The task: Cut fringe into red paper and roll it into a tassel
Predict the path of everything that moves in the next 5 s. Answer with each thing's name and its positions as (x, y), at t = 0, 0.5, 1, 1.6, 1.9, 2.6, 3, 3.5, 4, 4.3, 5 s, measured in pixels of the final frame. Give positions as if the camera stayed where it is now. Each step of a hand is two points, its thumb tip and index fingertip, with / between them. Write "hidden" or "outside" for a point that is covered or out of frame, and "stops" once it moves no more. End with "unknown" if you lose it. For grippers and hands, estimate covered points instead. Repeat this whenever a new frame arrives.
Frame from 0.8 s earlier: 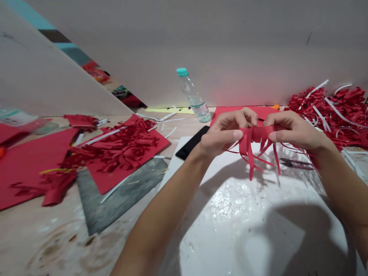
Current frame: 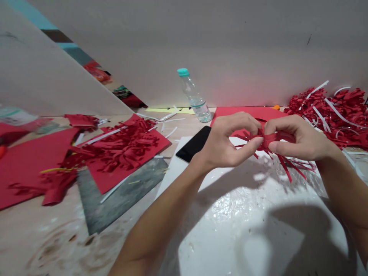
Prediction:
red fringed paper strip: (268, 141) (267, 141) (268, 135) (267, 134) (267, 136) (265, 140) (264, 138) (265, 137) (264, 135) (259, 129) (260, 116)
left hand: (265, 143)/(252, 143) (263, 143)/(256, 148) (261, 137)/(263, 142) (260, 139)/(261, 145) (260, 139)/(262, 146) (260, 139)/(252, 147) (257, 138)/(255, 144) (259, 139)/(263, 144) (258, 135)/(267, 135) (250, 127)/(262, 115) (253, 116)/(259, 105)
right hand: (266, 148)/(274, 150) (271, 150)/(277, 155) (270, 142)/(272, 147) (273, 141)/(274, 146) (274, 141)/(278, 148) (279, 140)/(281, 146) (276, 143)/(280, 150) (274, 145)/(275, 151) (269, 138)/(264, 139) (260, 141)/(256, 118) (259, 144)/(250, 124)

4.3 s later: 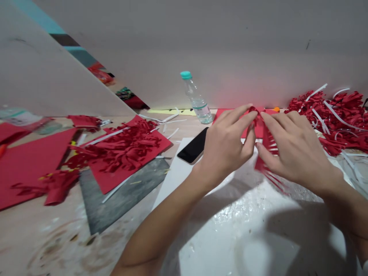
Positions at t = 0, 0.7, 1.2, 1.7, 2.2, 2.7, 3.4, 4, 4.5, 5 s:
red fringed paper strip: (260, 130) (261, 118) (264, 160) (253, 167) (243, 159) (245, 155) (255, 152) (258, 151) (262, 153) (259, 144)
left hand: (252, 128)/(263, 117) (254, 118)/(261, 107) (263, 148)/(251, 158) (255, 152)/(245, 161) (238, 151)/(232, 157) (241, 148)/(232, 147) (256, 160)/(234, 150) (256, 159)/(233, 154) (257, 156)/(235, 151) (252, 141)/(241, 141)
right hand: (261, 142)/(257, 120) (260, 145)/(251, 126) (267, 148)/(259, 132) (264, 154)/(254, 150) (267, 154)/(255, 159) (270, 153)/(252, 155) (269, 155)/(249, 150) (267, 150)/(258, 157) (264, 154)/(245, 147) (261, 145)/(250, 142)

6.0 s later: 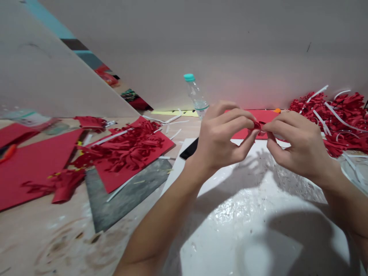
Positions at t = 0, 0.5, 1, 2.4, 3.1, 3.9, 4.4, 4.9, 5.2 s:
red fringed paper strip: (259, 128) (260, 129) (259, 126) (248, 132) (248, 135) (256, 150) (256, 150) (262, 146) (265, 148)
left hand: (257, 131)/(254, 133) (254, 132)/(254, 131) (253, 127)/(253, 127) (236, 121)/(234, 125) (244, 132)/(242, 133) (251, 142)/(242, 142) (255, 143)/(240, 143) (258, 143)/(250, 147) (260, 148)/(254, 155)
right hand: (272, 134)/(261, 137) (271, 134)/(253, 126) (273, 130)/(260, 127) (277, 116)/(278, 115) (259, 138)/(257, 119) (263, 146)/(267, 146) (264, 146)/(271, 145) (262, 149)/(266, 150) (262, 154)/(266, 156)

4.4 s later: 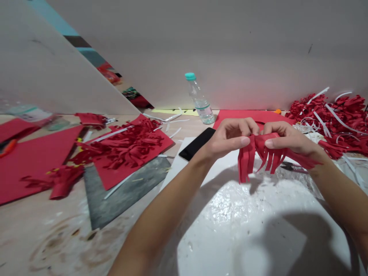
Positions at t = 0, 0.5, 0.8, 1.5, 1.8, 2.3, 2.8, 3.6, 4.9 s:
red fringed paper strip: (255, 150) (261, 146) (263, 148) (262, 155) (262, 137) (260, 131) (261, 130) (260, 121) (257, 164)
left hand: (254, 143)/(239, 143) (257, 143)/(249, 147) (258, 148)/(252, 154) (256, 152)/(253, 158) (254, 141)/(257, 145) (255, 132)/(260, 133) (253, 136)/(260, 133) (253, 136)/(266, 120) (242, 146)/(244, 150)
right hand: (263, 146)/(270, 145) (261, 149)/(265, 150) (261, 154)/(265, 156) (263, 157)/(267, 159) (265, 143)/(266, 146) (264, 135)/(260, 136) (264, 136)/(259, 134) (267, 127)/(261, 119) (289, 119)/(282, 118)

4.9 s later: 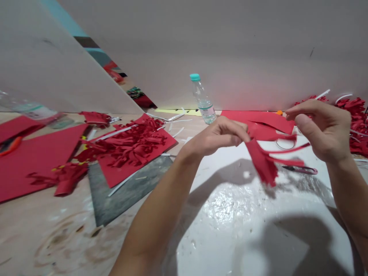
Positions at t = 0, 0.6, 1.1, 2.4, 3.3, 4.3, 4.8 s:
red fringed paper strip: (262, 161) (262, 178) (250, 175) (258, 151) (262, 137) (268, 130) (273, 113)
left hand: (247, 144)/(249, 148) (247, 164)/(252, 172) (251, 161)/(242, 167) (264, 152)/(251, 156) (260, 138)/(261, 140) (263, 136)/(268, 132) (266, 140)/(277, 119)
right hand: (293, 118)/(286, 117) (258, 155)/(259, 147) (261, 160)/(265, 164) (262, 161)/(264, 165) (270, 145)/(269, 148) (269, 139)/(272, 141) (278, 126)/(272, 125)

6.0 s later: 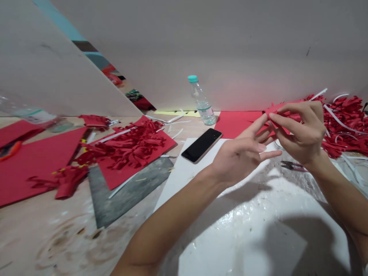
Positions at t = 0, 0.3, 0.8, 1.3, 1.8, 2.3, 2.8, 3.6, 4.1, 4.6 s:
red fringed paper strip: (275, 113) (278, 102) (286, 97) (289, 96) (287, 94) (262, 140) (249, 160) (247, 167) (274, 130) (272, 138)
left hand: (270, 148)/(289, 113) (263, 134)/(276, 111) (253, 131)/(259, 98) (254, 133)/(263, 109) (252, 131)/(261, 108) (252, 131)/(252, 133) (251, 127)/(240, 141) (263, 152)/(251, 159) (256, 145)/(268, 143) (250, 143)/(269, 142)
right hand: (275, 125)/(266, 120) (268, 128)/(270, 123) (261, 122)/(260, 122) (268, 119)/(268, 120) (263, 122)/(267, 118) unknown

